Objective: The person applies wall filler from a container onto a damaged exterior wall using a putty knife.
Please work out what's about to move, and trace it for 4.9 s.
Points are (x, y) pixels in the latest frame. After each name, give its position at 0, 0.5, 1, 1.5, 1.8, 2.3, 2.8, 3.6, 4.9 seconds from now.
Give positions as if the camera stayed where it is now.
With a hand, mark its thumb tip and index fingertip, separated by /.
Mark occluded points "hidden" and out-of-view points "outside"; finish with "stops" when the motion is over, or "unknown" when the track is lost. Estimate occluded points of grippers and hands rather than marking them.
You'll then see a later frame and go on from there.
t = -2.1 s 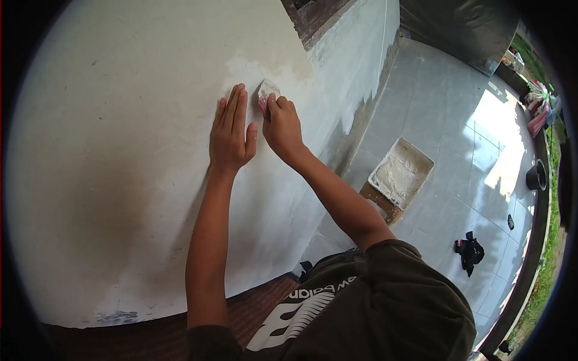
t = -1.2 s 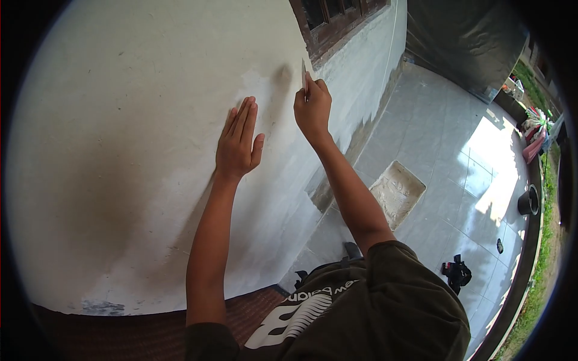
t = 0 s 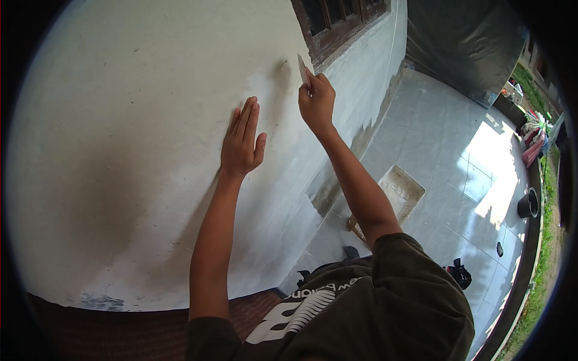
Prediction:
pink plastic putty scraper: (304, 74) (309, 70) (274, 98) (282, 69) (268, 98) (274, 84) (299, 83) (266, 116) (289, 98)
right hand: (305, 85)/(303, 69) (308, 80)/(307, 71) (273, 111)/(276, 100) (281, 83)/(283, 73) (277, 106)/(277, 91) (274, 97)/(277, 84) (299, 88)/(298, 83) (274, 128)/(269, 111) (289, 111)/(287, 96)

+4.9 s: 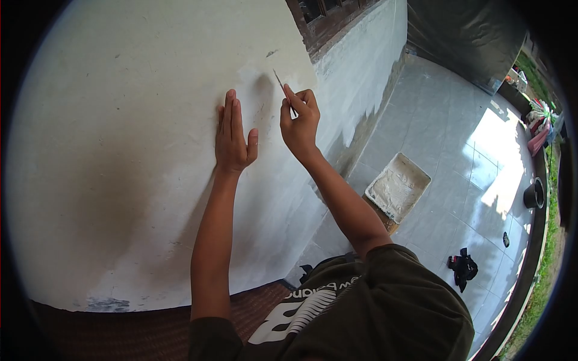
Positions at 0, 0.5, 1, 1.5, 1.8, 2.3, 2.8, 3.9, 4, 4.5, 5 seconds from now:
pink plastic putty scraper: (283, 88) (304, 136) (376, 177) (408, 194) (401, 203) (390, 205) (386, 202) (388, 163) (386, 159) (365, 153) (340, 129)
left hand: (251, 127)/(235, 97) (254, 125)/(240, 95) (317, 167)/(314, 142) (369, 178)/(367, 163) (370, 192)/(368, 181) (366, 212)/(362, 202) unknown
right hand: (284, 102)/(280, 86) (311, 140)/(306, 132) (385, 183)/(381, 174) (409, 196)/(407, 193) (404, 203)/(407, 199) (393, 204)/(393, 200) (387, 202)/(387, 197) (392, 166)/(388, 157) (390, 163)/(386, 153) (371, 160)/(365, 146) (345, 136)/(341, 126)

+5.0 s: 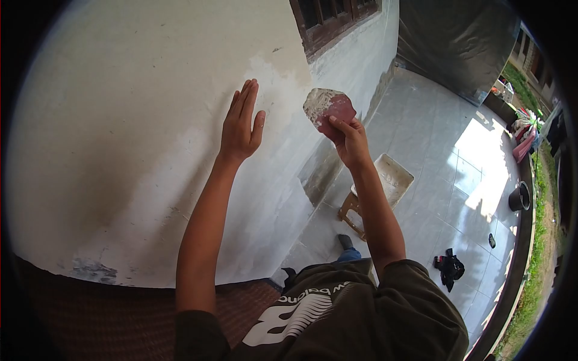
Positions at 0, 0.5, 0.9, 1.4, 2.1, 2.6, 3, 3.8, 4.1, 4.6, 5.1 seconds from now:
pink plastic putty scraper: (329, 111) (296, 57) (265, 76) (278, 56) (287, 59) (271, 95) (278, 55) (282, 70) (290, 74) (264, 88) (275, 64)
right hand: (333, 117)/(330, 109) (298, 66)/(298, 54) (270, 89)/(269, 73) (278, 70)/(280, 54) (289, 71)/(288, 55) (274, 108)/(273, 91) (283, 70)/(282, 53) (282, 85)/(282, 68) (291, 87)/(289, 78) (267, 107)/(265, 87) (275, 81)/(276, 63)

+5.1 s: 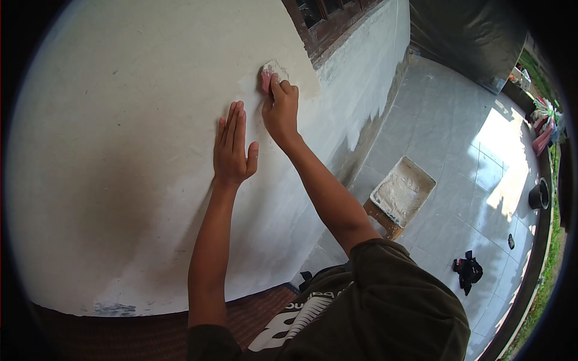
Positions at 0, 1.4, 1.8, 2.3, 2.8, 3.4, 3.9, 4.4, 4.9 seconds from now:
pink plastic putty scraper: (272, 77) (255, 109) (282, 64) (294, 83) (269, 123) (308, 78) (306, 76) (272, 92) (279, 69)
right hand: (274, 98)/(273, 75) (262, 130)/(256, 108) (283, 80)/(283, 62) (293, 95)/(290, 76) (278, 140)/(269, 122) (316, 79)/(309, 74) (304, 92)/(305, 69) (277, 115)/(271, 88) (284, 93)/(282, 63)

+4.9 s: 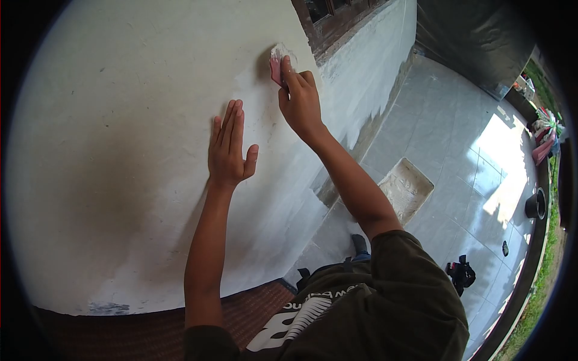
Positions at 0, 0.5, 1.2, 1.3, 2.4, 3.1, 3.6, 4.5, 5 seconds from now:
pink plastic putty scraper: (281, 65) (278, 109) (287, 105) (295, 81) (280, 145) (350, 171) (394, 170) (405, 207) (397, 209)
right hand: (284, 91)/(284, 59) (277, 129)/(277, 95) (283, 128)/(289, 96) (291, 102)/(297, 72) (279, 160)/(278, 137) (356, 183)/(350, 176) (398, 176)/(395, 169) (408, 210)/(411, 205) (401, 210)/(402, 206)

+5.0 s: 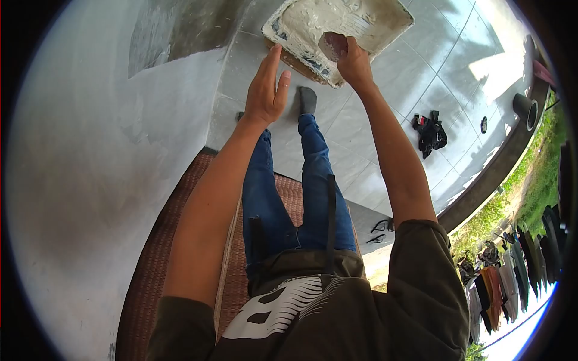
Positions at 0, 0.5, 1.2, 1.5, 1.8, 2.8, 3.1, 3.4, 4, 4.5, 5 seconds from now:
pink plastic putty scraper: (334, 47) (330, 42) (319, 44) (318, 44) (304, 36) hidden hidden hidden hidden hidden hidden
left hand: (288, 72)/(278, 46) (288, 78)/(278, 54) (285, 86)/(274, 61) (273, 88)/(260, 62) (239, 95)/(221, 63) unknown
right hand: (343, 51)/(345, 43) (340, 44)/(339, 37) (326, 47)/(325, 35) (323, 48)/(319, 44) (313, 38)/(304, 30) unknown

